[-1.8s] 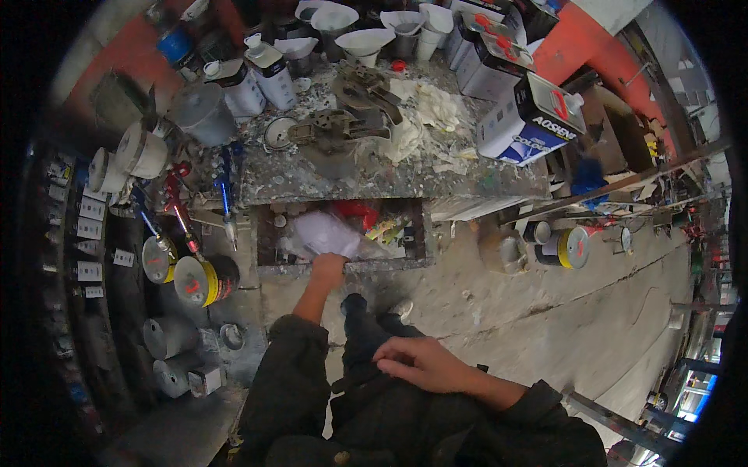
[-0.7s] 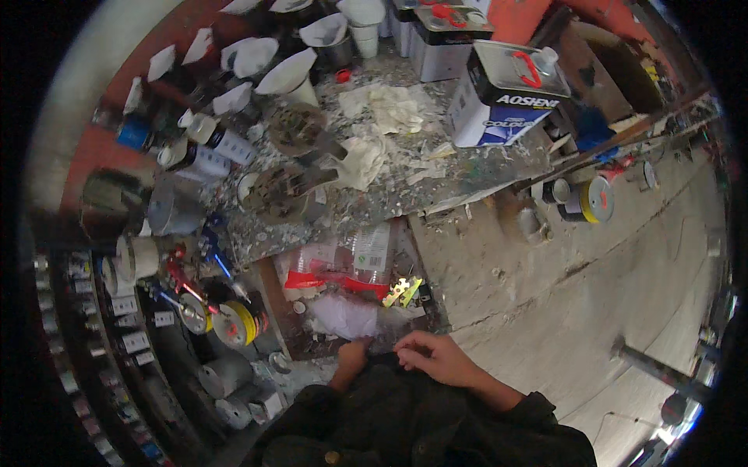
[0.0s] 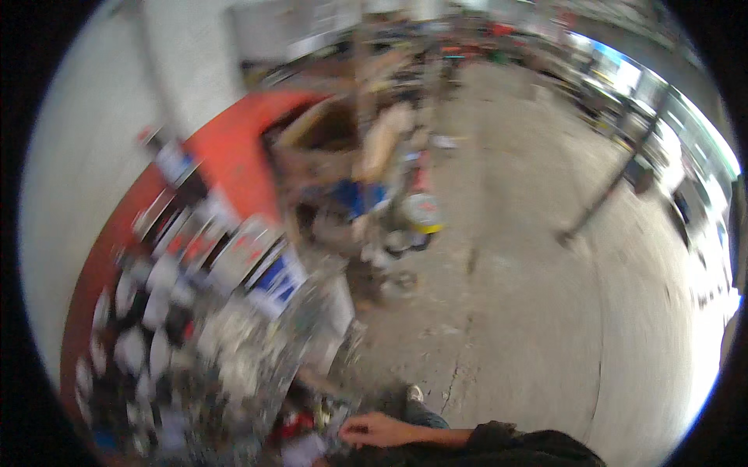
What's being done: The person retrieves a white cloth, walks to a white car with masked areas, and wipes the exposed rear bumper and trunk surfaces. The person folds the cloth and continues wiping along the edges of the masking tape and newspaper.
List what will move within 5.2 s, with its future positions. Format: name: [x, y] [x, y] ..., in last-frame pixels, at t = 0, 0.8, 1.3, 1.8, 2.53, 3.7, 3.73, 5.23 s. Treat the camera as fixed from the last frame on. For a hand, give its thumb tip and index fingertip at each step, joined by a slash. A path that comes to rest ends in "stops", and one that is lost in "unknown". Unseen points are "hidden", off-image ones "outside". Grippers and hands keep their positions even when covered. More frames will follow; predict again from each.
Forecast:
left hand: [333, 437]/[324, 432] [424, 365]/[412, 359] [503, 283]/[497, 285] [532, 204]/[529, 208] [547, 191]/[546, 195] [585, 145]/[584, 149] [587, 143]/[586, 147] [595, 136]/[595, 137]
right hand: [344, 438]/[343, 438] [548, 288]/[540, 294] [585, 243]/[579, 246] [566, 198]/[563, 201] [574, 169]/[573, 172] [586, 144]/[583, 147] [588, 141]/[585, 145] [582, 139]/[580, 144]

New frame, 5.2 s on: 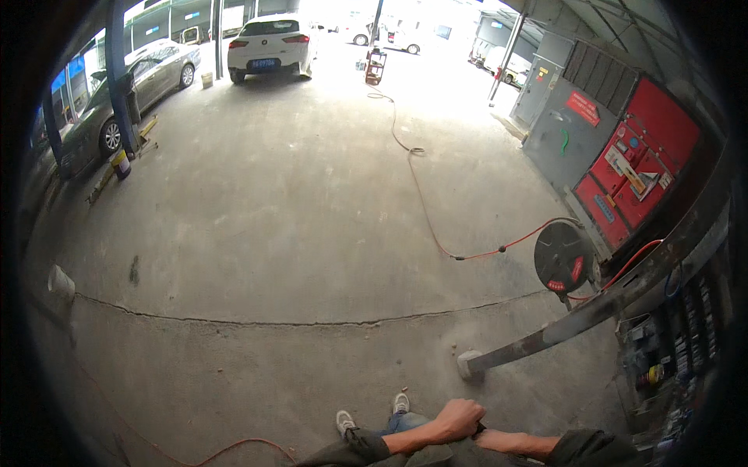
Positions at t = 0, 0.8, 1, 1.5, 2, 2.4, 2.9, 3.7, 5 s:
white cloth: hidden hidden hidden hidden hidden hidden hidden [661, 402] [677, 407]
left hand: [472, 423]/[471, 420] [475, 428]/[473, 426] [474, 426]/[471, 422] [481, 440]/[477, 435] outside outside [598, 455]/[598, 458] [663, 392]/[661, 393] [679, 405]/[677, 407]
right hand: [471, 452]/[469, 448] [448, 452]/[443, 445] [445, 456]/[440, 448] outside/[446, 455] outside outside [600, 458]/[597, 460] [661, 413]/[661, 413] [678, 412]/[677, 412]

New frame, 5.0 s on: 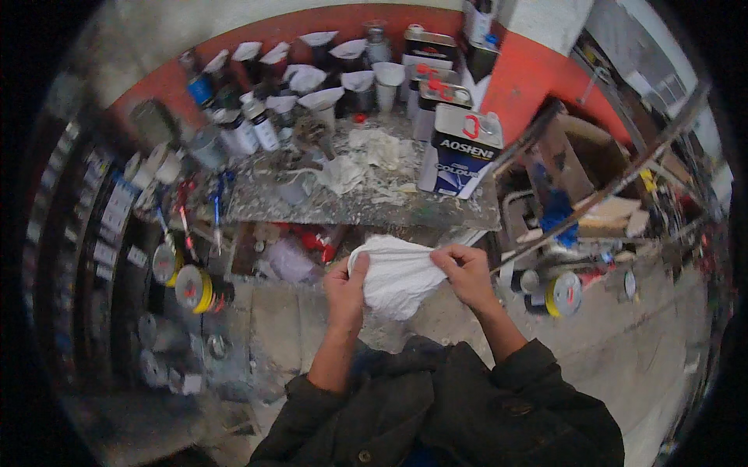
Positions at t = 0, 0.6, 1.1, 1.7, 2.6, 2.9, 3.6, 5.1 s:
white cloth: [397, 274] [423, 284] [468, 292] [497, 326] [499, 326] [502, 313] [518, 371] outside
left hand: [364, 257]/[372, 259] [394, 273]/[397, 275] [441, 331]/[454, 311] [433, 325]/[439, 324] [497, 303]/[496, 300] [496, 283]/[495, 288] [526, 351]/[511, 351] [596, 449]/[600, 446]
right hand: [429, 257]/[429, 263] [441, 286]/[441, 283] [507, 292]/[496, 291] [562, 318]/[552, 314] [543, 315]/[530, 309] [515, 324]/[510, 318] [539, 371]/[531, 363] outside

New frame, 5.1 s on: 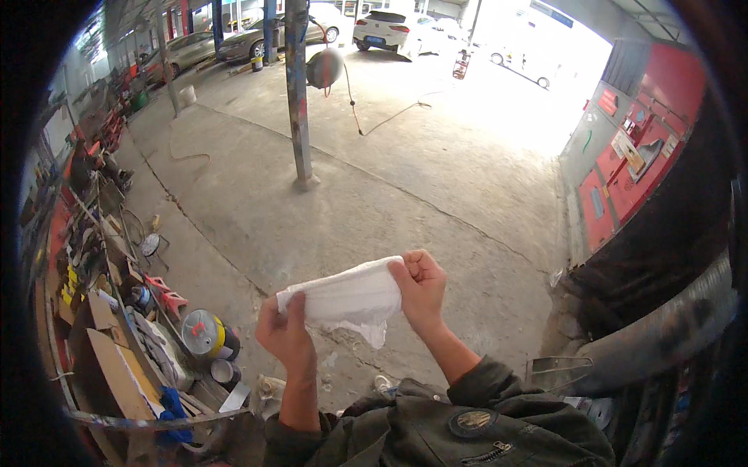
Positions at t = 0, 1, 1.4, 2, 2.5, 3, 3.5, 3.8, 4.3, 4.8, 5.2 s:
white cloth: [347, 299] [321, 297] [322, 307] [324, 281] [284, 286] [286, 316] [314, 307] [312, 311] [312, 317] [334, 384] [319, 362]
left hand: [299, 294]/[292, 290] [275, 314]/[281, 311] [275, 301]/[268, 299] [287, 260]/[286, 261] [255, 275]/[252, 277] [269, 331]/[269, 332] [278, 325]/[287, 318] [280, 316]/[286, 309] [307, 314]/[323, 316] [341, 367]/[324, 367] [300, 374]/[297, 367]
right hand: [388, 260]/[395, 265] [342, 250]/[348, 257] [334, 264]/[342, 262] [365, 247]/[369, 259] [326, 260]/[319, 257] [293, 304]/[286, 297] [329, 291]/[322, 290] [346, 291]/[327, 300] [326, 302]/[313, 318] [344, 371]/[333, 372] [316, 352]/[310, 358]

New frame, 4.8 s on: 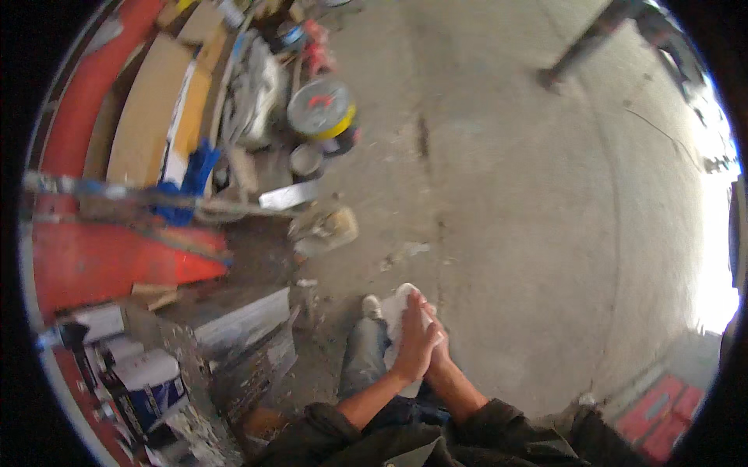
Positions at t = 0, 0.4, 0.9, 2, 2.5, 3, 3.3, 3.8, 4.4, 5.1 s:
white cloth: [399, 321] [403, 252] [394, 234] [368, 216] [365, 210] [422, 208] [380, 208] [407, 204] [410, 208] [333, 225]
translucent plastic jug: [324, 230] [324, 230] [324, 230] [324, 230] [336, 228] [373, 215] [358, 219] [353, 217] [351, 217] [305, 234]
small round jug cap: [331, 222] [331, 222] [338, 223] [346, 228] [314, 221] [429, 218] [358, 209] [399, 206] [402, 206] [288, 233]
left hand: [430, 327]/[411, 298] [373, 250]/[378, 239] [338, 226]/[330, 218] [347, 229]/[338, 221] [313, 219]/[312, 215] [430, 218]/[416, 211] [365, 208]/[352, 203] [406, 205]/[392, 201] [408, 204]/[392, 201] [289, 227]/[287, 227]
right hand: [423, 313]/[409, 298] [412, 240]/[400, 239] [399, 219]/[389, 217] [373, 204]/[368, 201] [352, 215]/[354, 210] [427, 209]/[420, 210] [383, 205]/[384, 208] [415, 203]/[409, 209] [415, 204]/[409, 204] [320, 226]/[326, 226]

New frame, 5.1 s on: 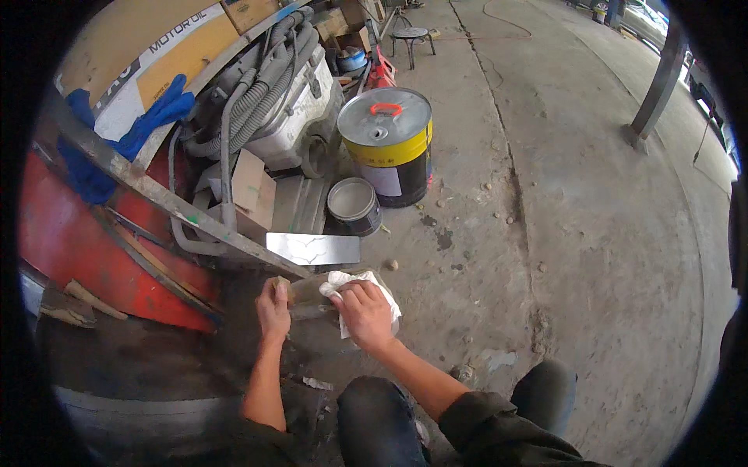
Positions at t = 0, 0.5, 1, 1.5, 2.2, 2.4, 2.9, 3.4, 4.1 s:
white cloth: [365, 299] [439, 303] [471, 316] [484, 320] [472, 318] [474, 317] [503, 324] [706, 314] hidden
translucent plastic jug: [320, 306] [354, 305] [354, 305] [354, 305] [354, 305] [354, 305] hidden hidden hidden
small round jug cap: [282, 291] [301, 294] [351, 303] [366, 299] hidden hidden hidden hidden hidden
left hand: [286, 281]/[286, 282] [318, 300]/[304, 282] [364, 318]/[346, 291] [365, 320]/[359, 278] [320, 320]/[332, 288] [320, 313]/[327, 285] [321, 297]/[317, 287] [472, 310]/[476, 292] unknown
right hand: [340, 294]/[351, 296] [475, 283]/[439, 272] [505, 297]/[470, 285] [515, 302]/[485, 292] [494, 298]/[472, 288] [497, 295]/[476, 284] [523, 305]/[507, 292] [707, 299]/[707, 265] unknown

